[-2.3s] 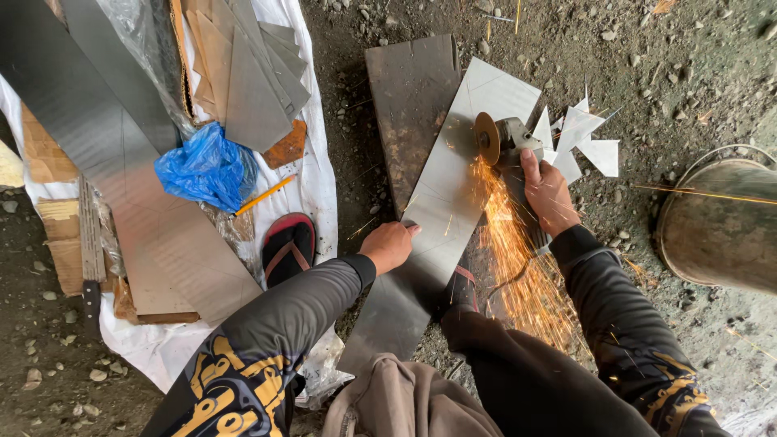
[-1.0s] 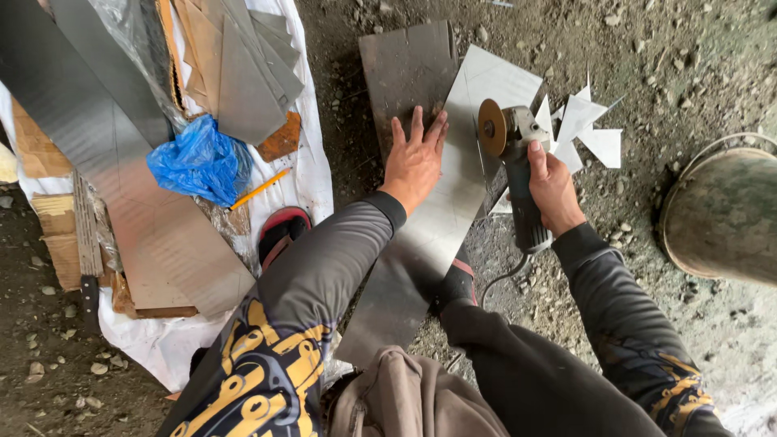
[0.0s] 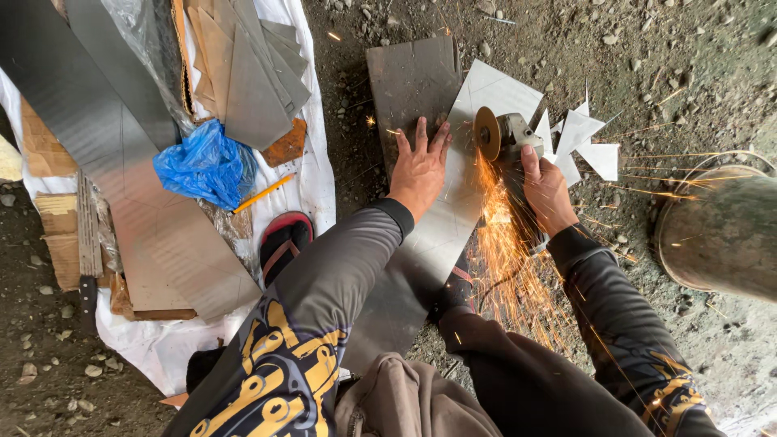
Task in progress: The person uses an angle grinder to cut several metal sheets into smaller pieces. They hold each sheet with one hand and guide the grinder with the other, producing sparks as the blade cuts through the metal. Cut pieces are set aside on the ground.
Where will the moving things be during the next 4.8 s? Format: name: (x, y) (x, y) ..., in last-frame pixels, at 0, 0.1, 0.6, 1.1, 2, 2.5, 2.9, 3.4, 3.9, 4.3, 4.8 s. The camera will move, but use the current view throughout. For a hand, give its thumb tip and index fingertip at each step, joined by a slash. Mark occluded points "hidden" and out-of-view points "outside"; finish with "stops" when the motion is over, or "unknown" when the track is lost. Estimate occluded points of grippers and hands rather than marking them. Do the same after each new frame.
angle grinder: (516, 168) (516, 167) (515, 164) (515, 164) (514, 155) (514, 152) (512, 153) (511, 148) (511, 144) stops
right hand: (527, 148)/(528, 175) (526, 147)/(528, 176) (524, 146)/(525, 170) (524, 144)/(528, 176) (523, 134)/(523, 166) (523, 131)/(523, 163) (522, 132)/(526, 163) (522, 128)/(524, 154) (523, 123)/(522, 156) (523, 122)/(523, 154) (522, 117)/(518, 149)

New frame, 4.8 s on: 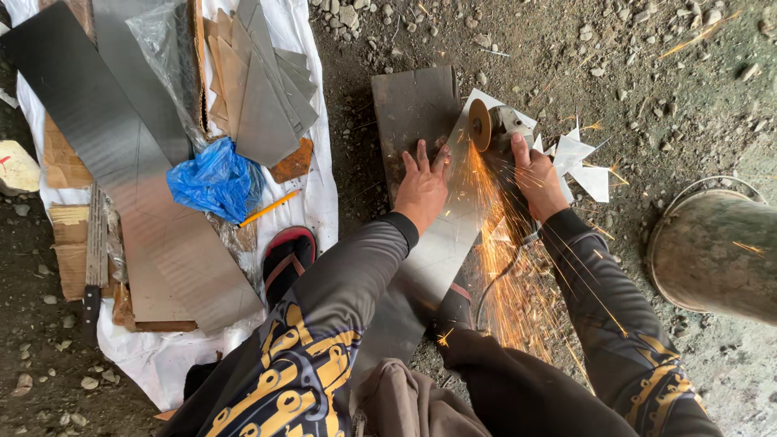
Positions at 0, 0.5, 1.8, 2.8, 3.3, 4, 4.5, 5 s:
angle grinder: (507, 159) (505, 157) (503, 155) (499, 152) (520, 179) (556, 285) (586, 307) (551, 312)
long silver metal sheet: (439, 240) (438, 240) (434, 241) (427, 243) (425, 250) (417, 262) (465, 160) (373, 206)
left hand: (432, 186)/(447, 154) (430, 188)/(446, 155) (429, 189)/(445, 156) (425, 189)/(442, 157) (438, 210)/(436, 164) (382, 259)/(376, 266) (420, 143)/(396, 164) (414, 177)/(387, 174)
right hand: (518, 138)/(515, 168) (516, 135)/(513, 168) (512, 131)/(514, 165) (507, 130)/(510, 160) (538, 151)/(515, 175) (587, 271)/(556, 279) (626, 299)/(589, 297) (582, 298)/(553, 303)

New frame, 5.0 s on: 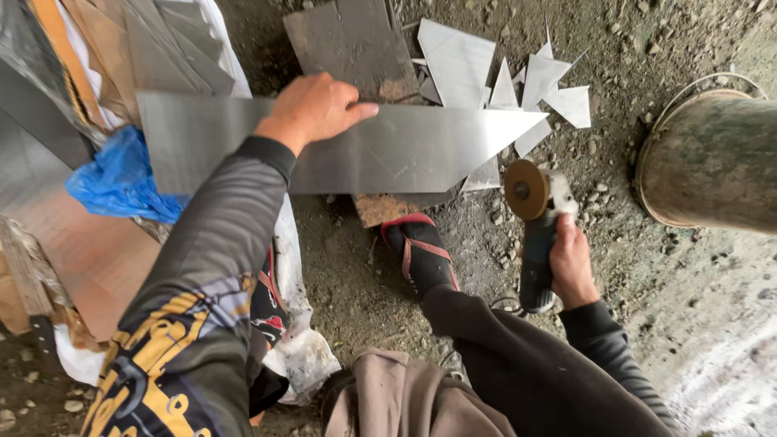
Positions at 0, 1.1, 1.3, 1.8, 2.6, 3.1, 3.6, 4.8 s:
angle grinder: (539, 231) (511, 188) (508, 188) (507, 184) (502, 186) (549, 233) (516, 247) (515, 236)
long silver metal sheet: (334, 149) (239, 185) (239, 187) (241, 189) (243, 186) (350, 108) (361, 107) (347, 80)
left hand: (373, 108)/(343, 108) (273, 145)/(245, 152) (272, 146)/(249, 151) (275, 148)/(249, 155) (277, 146)/(245, 156) (394, 79)/(362, 68) (403, 95)/(404, 52) (308, 73)/(299, 61)
right hand: (570, 212)/(541, 221) (530, 167)/(516, 186) (523, 166)/(509, 182) (522, 164)/(510, 179) (517, 164)/(503, 180) (577, 219)/(550, 226) (534, 236)/(522, 247) (533, 223)/(521, 236)

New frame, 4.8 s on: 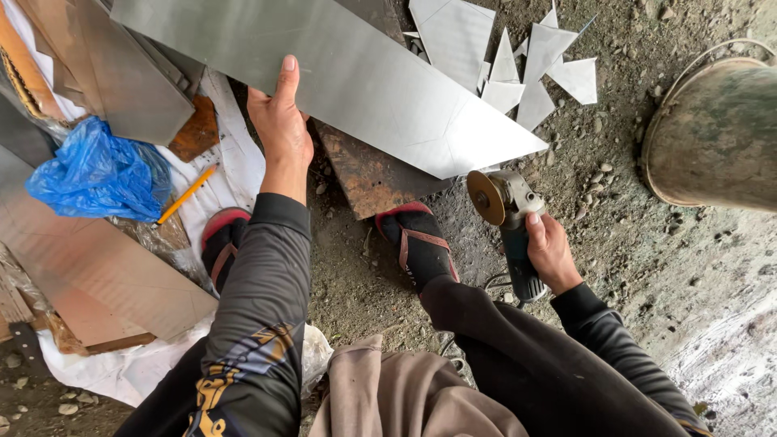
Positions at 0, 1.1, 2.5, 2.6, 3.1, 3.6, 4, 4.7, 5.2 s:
angle grinder: (515, 229) (508, 221) (507, 207) (507, 206) (506, 202) (505, 199) (505, 196) (503, 190) (503, 186)
long silver metal sheet: (334, 70) (341, 83) stops
left hand: (290, 64)/(281, 51) (290, 68)/(286, 53) (288, 74)/(287, 64) stops
right hand: (533, 217)/(520, 229) (521, 204)/(513, 218) (521, 192)/(515, 205) (522, 190)/(515, 205) (520, 187)/(511, 200) (520, 182)/(510, 197) (519, 179)/(513, 192) (516, 171)/(506, 184) (517, 169)/(506, 179)

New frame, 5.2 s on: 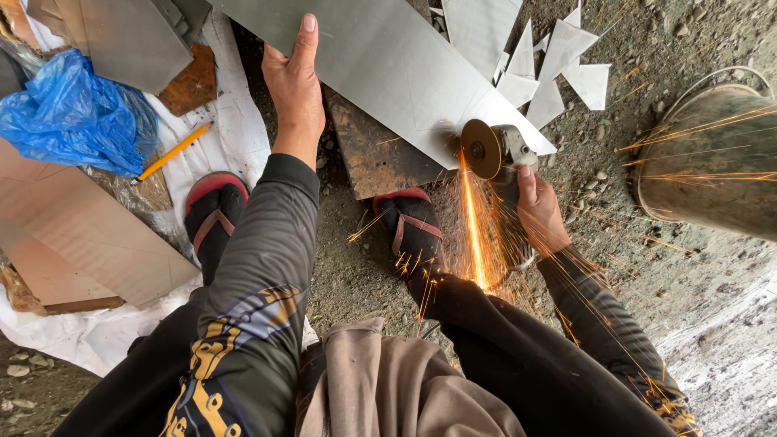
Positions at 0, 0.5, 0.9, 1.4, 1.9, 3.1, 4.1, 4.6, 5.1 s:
angle grinder: (507, 185) (531, 193) (518, 213) (513, 212) (509, 202) (509, 205) (506, 199) (506, 192) (507, 188)
left hand: (310, 30)/(310, 18) (315, 38)/(296, 59) (356, 69)/(263, 49) (428, 133)/(364, 75) stops
right hand: (527, 169)/(510, 178) (563, 179)/(525, 185) (540, 200)/(514, 208) (531, 195)/(516, 210) (529, 188)/(521, 202) (526, 188)/(524, 213) (522, 182)/(515, 192) (520, 177)/(514, 198) (521, 172)/(514, 183)

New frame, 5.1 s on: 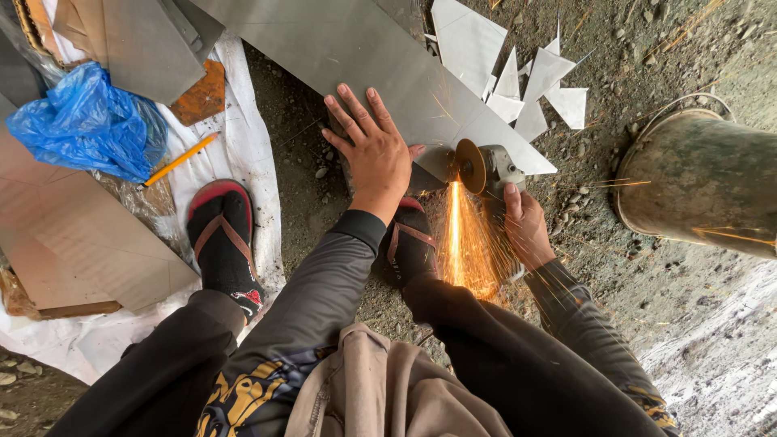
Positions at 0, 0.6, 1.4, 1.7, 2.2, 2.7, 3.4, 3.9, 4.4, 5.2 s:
angle grinder: (498, 202) (497, 200) (495, 200) (494, 200) (493, 200) (531, 222) (636, 296) (574, 256) (588, 257) (538, 247)
long silver metal sheet: (350, 66) (349, 67) (350, 66) (350, 65) (350, 62) (372, 71) (625, 90) outside (505, 78) (519, 113)
left hand: (422, 143)/(367, 89) (422, 145)/(366, 89) (423, 145)/(368, 90) (421, 145)/(368, 90) (422, 147)/(369, 89) (425, 145)/(379, 90) (680, 82)/(667, 60) unknown
right hand: (511, 186)/(504, 198) (509, 186)/(504, 200) (506, 185)/(500, 196) (505, 184)/(501, 201) (503, 183)/(499, 202) (569, 207)/(535, 210) (678, 326)/(623, 288) (615, 271)/(567, 247) (630, 273)/(582, 249) (578, 242)/(539, 231)

